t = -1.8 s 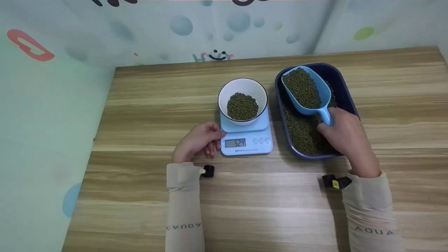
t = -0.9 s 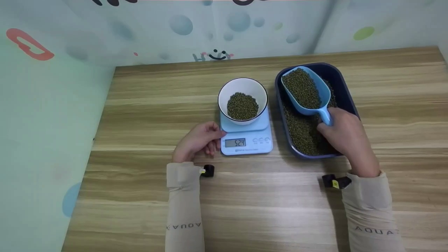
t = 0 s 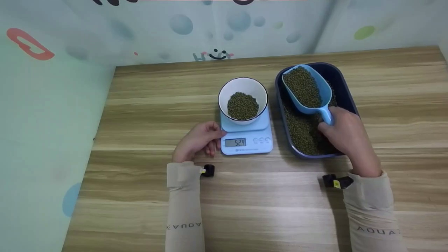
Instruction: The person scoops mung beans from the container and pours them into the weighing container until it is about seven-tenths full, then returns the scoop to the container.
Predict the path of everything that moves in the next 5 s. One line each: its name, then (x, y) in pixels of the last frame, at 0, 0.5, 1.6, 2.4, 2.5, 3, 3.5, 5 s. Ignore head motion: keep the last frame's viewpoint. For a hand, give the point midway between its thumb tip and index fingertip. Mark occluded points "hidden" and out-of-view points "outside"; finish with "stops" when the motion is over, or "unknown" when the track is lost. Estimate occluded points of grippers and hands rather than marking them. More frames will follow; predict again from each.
light blue plastic scoop: (311, 93) (311, 92) (323, 77) (304, 78) (301, 79) (279, 90) (270, 91) (262, 90)
right hand: (325, 119) (317, 116) (327, 99) (312, 106) (309, 107) (294, 113) (284, 112) (272, 110)

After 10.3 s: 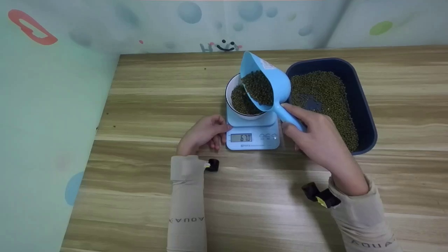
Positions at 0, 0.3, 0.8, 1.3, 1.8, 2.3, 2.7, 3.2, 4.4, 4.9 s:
light blue plastic scoop: (269, 87) (270, 88) (270, 87) (271, 87) (272, 86) (273, 84) (273, 83) (275, 81) (277, 76) (325, 70)
right hand: (282, 109) (281, 108) (281, 109) (283, 108) (283, 107) (282, 106) (283, 106) (283, 105) (285, 102) (347, 101)

